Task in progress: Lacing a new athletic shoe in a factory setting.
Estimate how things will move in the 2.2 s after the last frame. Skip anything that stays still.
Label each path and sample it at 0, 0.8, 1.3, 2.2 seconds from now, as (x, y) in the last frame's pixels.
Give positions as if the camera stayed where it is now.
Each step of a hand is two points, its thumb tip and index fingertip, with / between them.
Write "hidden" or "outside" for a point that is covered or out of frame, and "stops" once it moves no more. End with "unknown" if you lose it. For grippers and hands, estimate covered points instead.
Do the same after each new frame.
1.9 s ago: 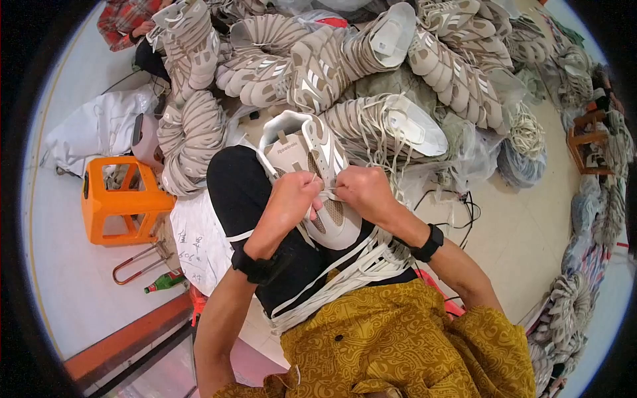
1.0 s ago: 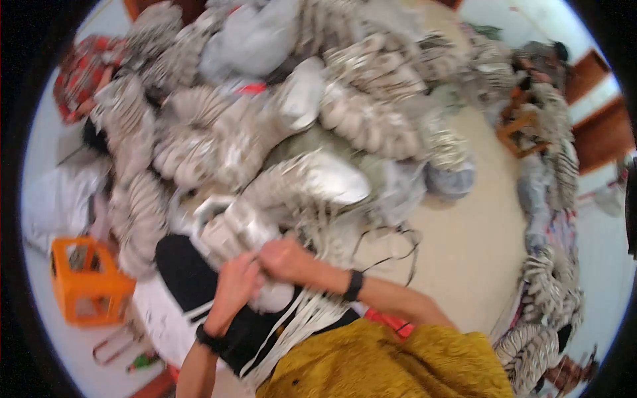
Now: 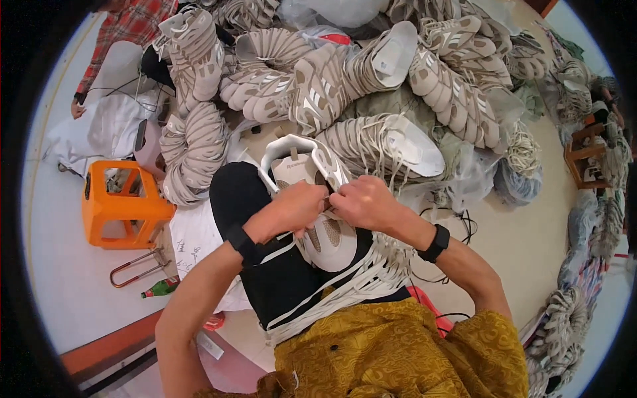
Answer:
cream flat shoelace: (324, 211) (310, 206) (307, 210) (268, 200)
left hand: (320, 205)/(317, 213) (304, 199)/(314, 195) (301, 191)/(318, 187) (202, 121)/(222, 126)
right hand: (339, 207)/(346, 204) (312, 194)/(314, 189) (309, 196)/(308, 189) (284, 203)/(269, 191)

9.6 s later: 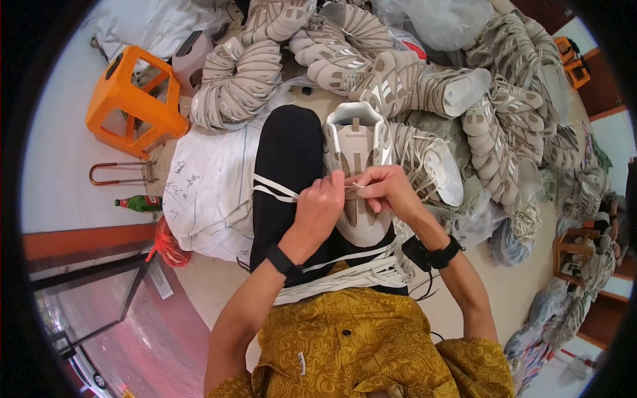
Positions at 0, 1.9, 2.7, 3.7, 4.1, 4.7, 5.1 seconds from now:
beige and white sneaker upper: (359, 174) (329, 175) (334, 176) (341, 175) (350, 178) (352, 174) (350, 173)
cream flat shoelace: (352, 188) (353, 193) (361, 190) (339, 180) (370, 171) (359, 179) (356, 178)
left hand: (338, 187)/(337, 185) (352, 176)/(350, 175) (360, 177)/(362, 174) (318, 144)/(321, 139) (88, 161)/(87, 165) (338, 194)/(340, 182) (337, 176)/(337, 171)
right hand: (361, 190)/(360, 188) (371, 187)/(372, 187) (374, 186)/(376, 185) (357, 180)/(358, 181) (571, 145)/(567, 139) (376, 179)/(371, 165) (370, 176)/(364, 166)

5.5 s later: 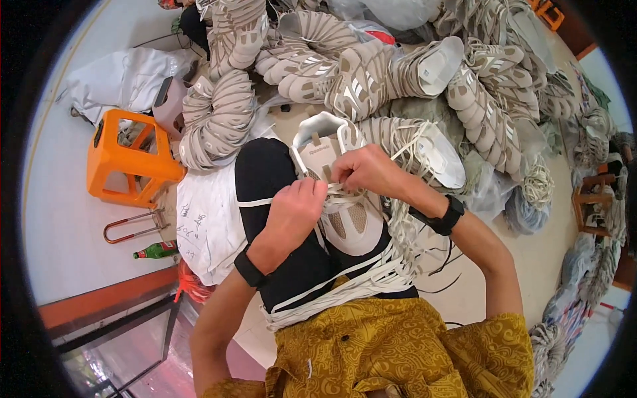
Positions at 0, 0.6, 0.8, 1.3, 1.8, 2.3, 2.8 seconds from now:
cream flat shoelace: (338, 194) (341, 184) (339, 187) (335, 183) (326, 185) (326, 185) (334, 195)
left hand: (316, 195)/(317, 193) (301, 191)/(302, 182) (283, 188)/(285, 185) (238, 168)/(236, 170) (249, 170)/(248, 165) (232, 175)/(234, 168) (189, 195)/(189, 194)
right hand: (349, 185)/(340, 176) (374, 152)/(370, 150) (372, 167)/(368, 164) (376, 155)/(373, 152) (348, 187)/(341, 189) (355, 188)/(342, 181) (386, 181)/(381, 166)

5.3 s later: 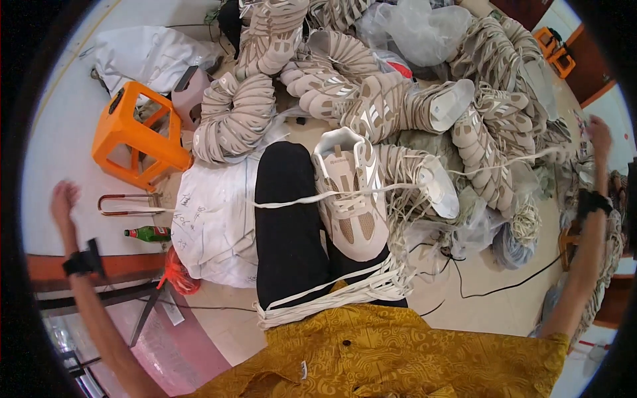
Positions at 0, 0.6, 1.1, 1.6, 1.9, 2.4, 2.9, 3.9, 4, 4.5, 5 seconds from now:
beige and white sneaker upper: (351, 193) (348, 195) (345, 196) (341, 200) (342, 198) (337, 198) (332, 202) (343, 201) stops
left hand: (61, 181)/(64, 176) (322, 195)/(320, 194) (327, 209)/(328, 203) (328, 203)/(324, 201) (342, 191)/(340, 191) (348, 188)/(349, 187) (343, 198)/(340, 199) (104, 191)/(107, 182) (110, 188)/(114, 183) (324, 201)/(322, 196) (322, 199)/(319, 197)
right hand: (582, 142)/(581, 133) (347, 195)/(343, 193) (347, 203)/(346, 204) (365, 199)/(366, 196) (365, 195)/(370, 194) (364, 195)/(366, 190) (365, 192)/(356, 174) (525, 124)/(521, 119) (519, 130)/(516, 129) (360, 186)/(354, 181) (379, 169)/(374, 166)

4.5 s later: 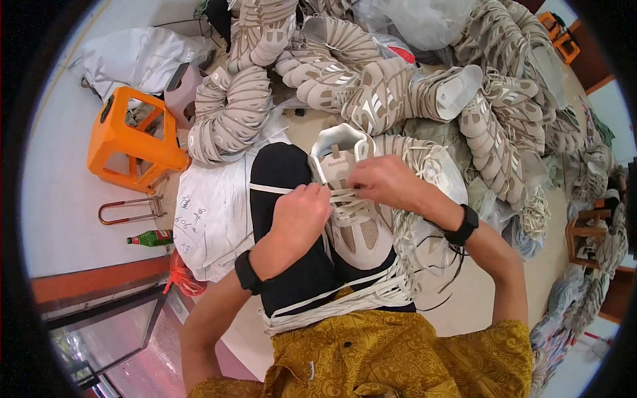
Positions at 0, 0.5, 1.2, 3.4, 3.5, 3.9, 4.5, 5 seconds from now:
cream flat shoelace: (346, 200) (347, 199) (344, 199) (367, 201) (292, 223) (344, 201) (337, 208) (343, 209)
left hand: (326, 205)/(323, 200) (324, 202)/(321, 200) (315, 194)/(311, 188) (69, 222)/(68, 218) (103, 242)/(100, 242) (286, 177)/(286, 175) (321, 195)/(319, 197) (320, 205)/(319, 197)
right hand: (364, 188)/(357, 183) (384, 168)/(379, 165) (370, 201)/(371, 199) (599, 162)/(596, 154) (623, 164)/(620, 155) (393, 166)/(387, 166) (346, 201)/(344, 203) (354, 191)/(352, 191)

